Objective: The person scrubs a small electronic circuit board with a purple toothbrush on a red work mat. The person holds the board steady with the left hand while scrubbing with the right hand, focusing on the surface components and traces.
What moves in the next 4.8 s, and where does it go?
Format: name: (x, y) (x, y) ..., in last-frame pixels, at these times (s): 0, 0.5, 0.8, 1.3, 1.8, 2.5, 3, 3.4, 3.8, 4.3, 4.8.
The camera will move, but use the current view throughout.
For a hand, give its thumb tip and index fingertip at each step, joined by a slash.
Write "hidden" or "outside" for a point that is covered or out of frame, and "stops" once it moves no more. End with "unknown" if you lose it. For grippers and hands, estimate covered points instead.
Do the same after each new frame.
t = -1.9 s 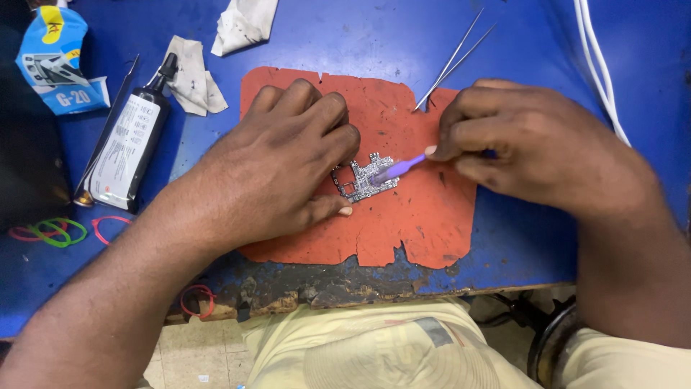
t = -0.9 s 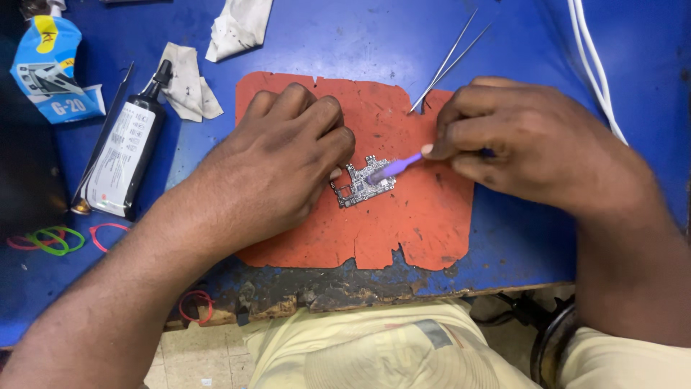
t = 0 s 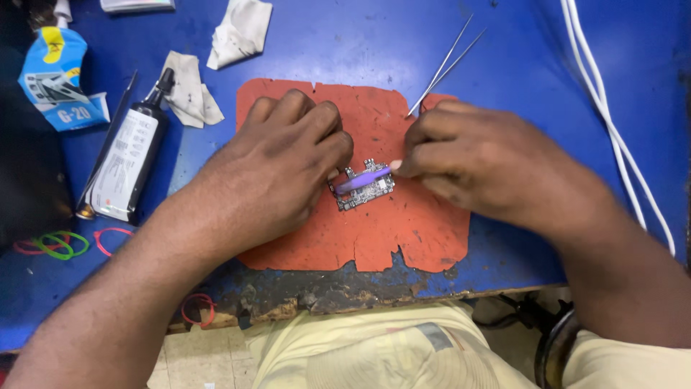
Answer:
purple toothbrush: (371, 176) (392, 166) (393, 165) (378, 168) (370, 176) (369, 176) (400, 169) (404, 173) (393, 178) (370, 183) (396, 163)
right hand: (427, 183)/(411, 172) (438, 169)/(425, 157) (446, 170)/(427, 159) (429, 174)/(417, 162) (423, 183)/(408, 170) (428, 183)/(408, 171) (448, 176)/(428, 164) (454, 176)/(431, 165) (446, 178)/(425, 168) (430, 185)/(412, 172) (442, 166)/(425, 155)

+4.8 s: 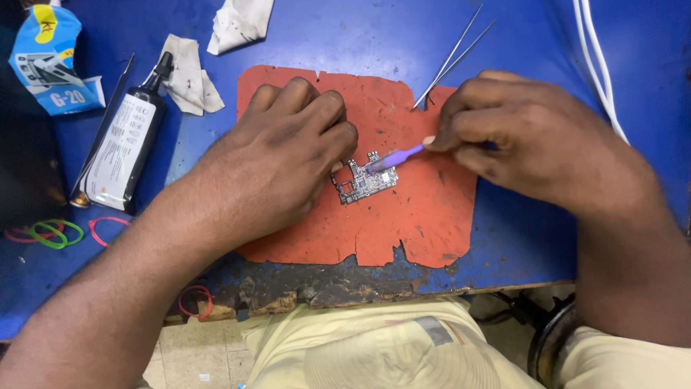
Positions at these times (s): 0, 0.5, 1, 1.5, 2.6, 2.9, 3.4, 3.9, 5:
purple toothbrush: (402, 157) (380, 165) (386, 165) (395, 160) (399, 158) (402, 157) (378, 166) (384, 164) (387, 173)
right hand: (449, 160)/(432, 149) (437, 167)/(420, 156) (439, 168)/(424, 156) (446, 163)/(433, 151) (452, 161)/(435, 150) (451, 163)/(432, 151) (436, 171)/(420, 160) (438, 167)/(420, 156) (443, 174)/(420, 162)

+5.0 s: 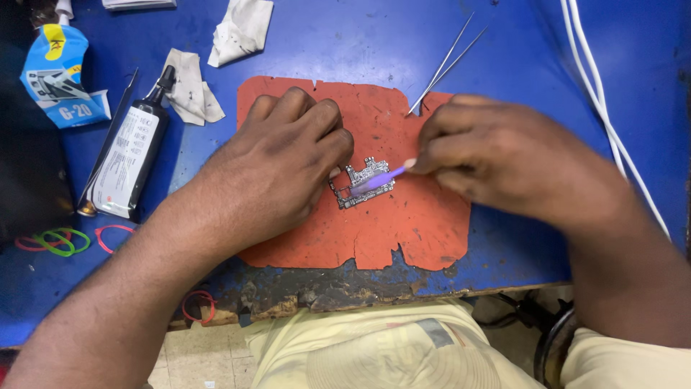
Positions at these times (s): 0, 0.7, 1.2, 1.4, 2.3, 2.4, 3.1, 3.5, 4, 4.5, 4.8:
purple toothbrush: (384, 178) (380, 180) (399, 171) (383, 185) (383, 166) (369, 172) (370, 173) (367, 172) (383, 171) (393, 163) (396, 162)
right hand: (439, 179)/(416, 167) (438, 184)/(419, 173) (451, 175)/(429, 162) (443, 189)/(420, 175) (432, 166)/(419, 157) (419, 176)/(407, 168) (428, 173)/(411, 166) (425, 171)/(410, 164) (437, 170)/(419, 160) (439, 163)/(424, 152) (439, 164)/(424, 154)

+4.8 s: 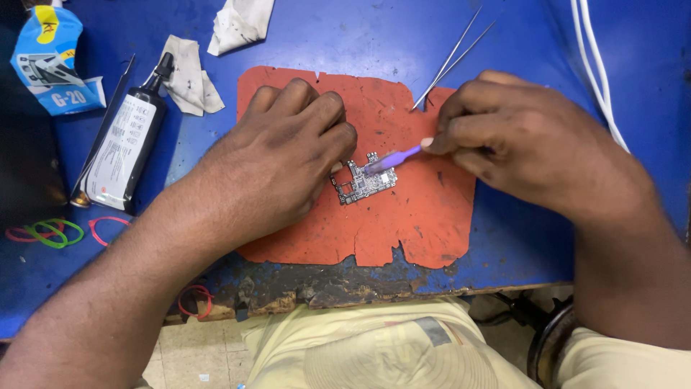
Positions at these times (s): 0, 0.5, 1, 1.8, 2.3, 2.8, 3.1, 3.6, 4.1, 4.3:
purple toothbrush: (399, 158) (385, 163) (385, 169) (407, 165) (376, 179) (384, 178) (384, 176) (385, 161) (387, 178) (374, 178)
right hand: (444, 161)/(429, 150) (439, 164)/(423, 155) (437, 167)/(421, 158) (457, 168)/(436, 154) (441, 177)/(417, 167) (439, 174)/(418, 164) (436, 175)/(421, 167) (440, 168)/(424, 156) (433, 177)/(423, 167) (431, 180)/(417, 167)

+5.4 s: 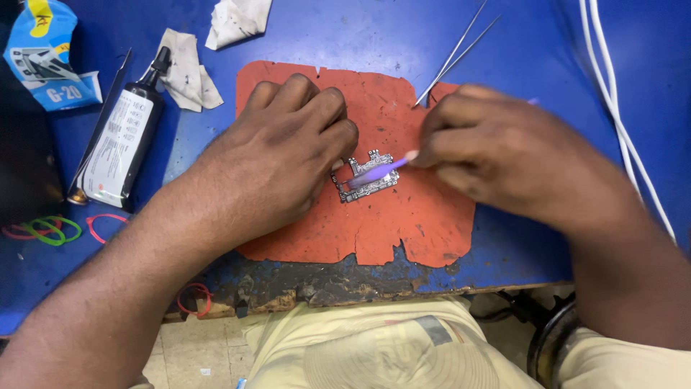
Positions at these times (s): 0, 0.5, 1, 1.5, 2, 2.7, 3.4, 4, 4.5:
purple toothbrush: (385, 170) (384, 163) (365, 168) (386, 159) (369, 163) (389, 159) (394, 157) (406, 155) (384, 160)
right hand: (434, 170)/(416, 159) (436, 168)/(424, 158) (415, 173)/(405, 166) (428, 163)/(417, 154) (420, 166)/(409, 158) (443, 161)/(428, 152) (446, 160)/(435, 148) (456, 157)/(442, 146) (440, 165)/(428, 153)

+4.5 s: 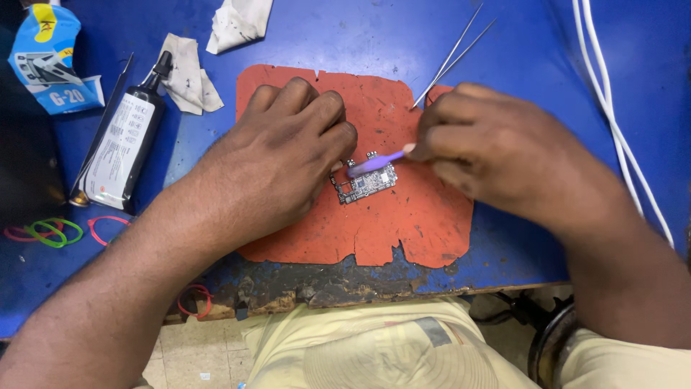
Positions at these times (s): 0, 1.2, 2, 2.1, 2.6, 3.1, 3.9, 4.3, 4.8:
purple toothbrush: (383, 161) (385, 164) (380, 162) (375, 165) (363, 168) (385, 160) (385, 160) (375, 167) (382, 175)
right hand: (439, 166)/(427, 154) (434, 169)/(422, 156) (437, 160)/(411, 151) (433, 164)/(408, 155) (425, 168)/(398, 157) (435, 157)/(414, 149) (439, 160)/(415, 149) (435, 165)/(408, 154) (443, 175)/(414, 163)

